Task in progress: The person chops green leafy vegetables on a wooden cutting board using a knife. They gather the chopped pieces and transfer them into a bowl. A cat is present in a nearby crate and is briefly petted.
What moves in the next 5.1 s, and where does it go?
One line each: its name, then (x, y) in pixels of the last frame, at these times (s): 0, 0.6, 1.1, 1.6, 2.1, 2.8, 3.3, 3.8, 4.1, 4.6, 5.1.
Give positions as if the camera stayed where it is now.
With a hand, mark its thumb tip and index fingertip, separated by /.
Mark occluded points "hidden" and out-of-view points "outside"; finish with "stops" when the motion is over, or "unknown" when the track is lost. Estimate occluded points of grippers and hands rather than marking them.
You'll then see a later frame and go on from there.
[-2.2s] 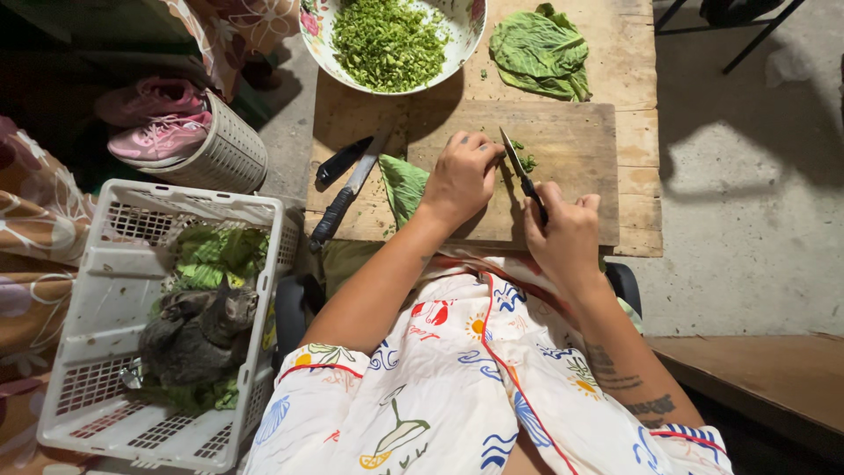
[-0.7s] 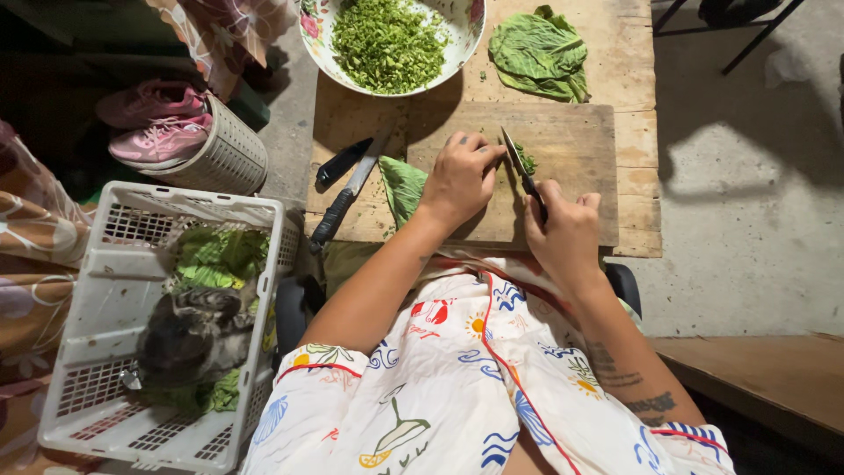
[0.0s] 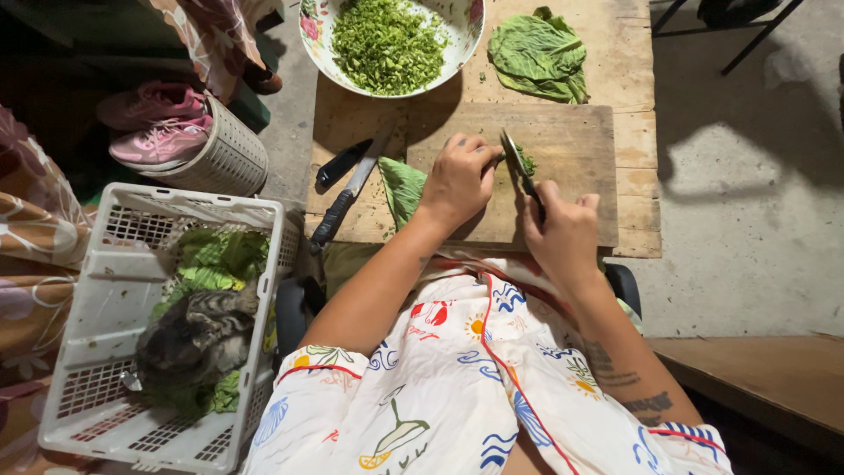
small black-handled knife: (524, 174) (511, 162) (521, 178) (521, 171) (513, 166) (516, 173) (523, 177) (509, 162) (520, 175) (508, 162) (520, 184)
right hand: (524, 199)/(535, 198) (514, 187)/(521, 184) (523, 204)/(531, 199) (522, 194)/(532, 191) (515, 189)/(523, 186) (519, 199)/(527, 195) (524, 202)/(531, 194) (511, 186)/(519, 184) (523, 201)/(530, 195) (512, 188)/(520, 180) (524, 210)/(530, 202)

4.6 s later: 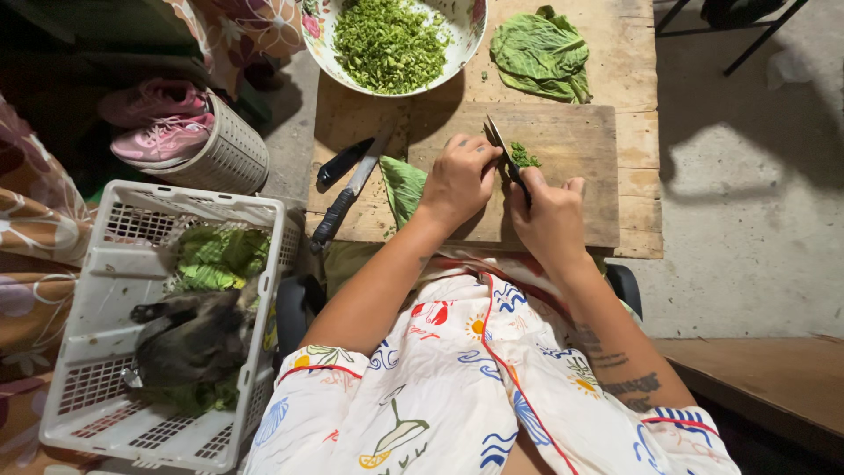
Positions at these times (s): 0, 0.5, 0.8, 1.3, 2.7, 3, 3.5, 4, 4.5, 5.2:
small black-handled knife: (509, 161) (521, 183) (513, 173) (521, 176) (507, 161) (519, 178) (507, 165) (532, 175) (516, 175) (521, 181)
right hand: (512, 187)/(520, 179) (524, 208)/(531, 201) (515, 200)/(522, 194) (524, 202)/(531, 192) (510, 186)/(517, 182) (523, 204)/(530, 193) (510, 190)/(518, 186) (533, 202)/(542, 193) (519, 204)/(527, 193) (523, 205)/(532, 200)

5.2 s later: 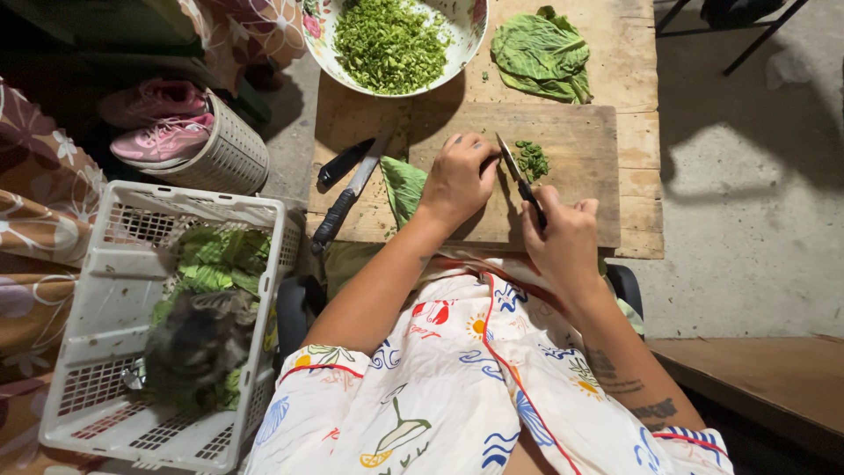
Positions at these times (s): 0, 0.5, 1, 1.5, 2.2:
small black-handled knife: (521, 181) (508, 168) (522, 174) (513, 182) (512, 175)
right hand: (523, 206)/(531, 201) (512, 194)/(518, 187) (520, 198)/(530, 193) (516, 208)/(523, 202) (516, 201)/(524, 198)

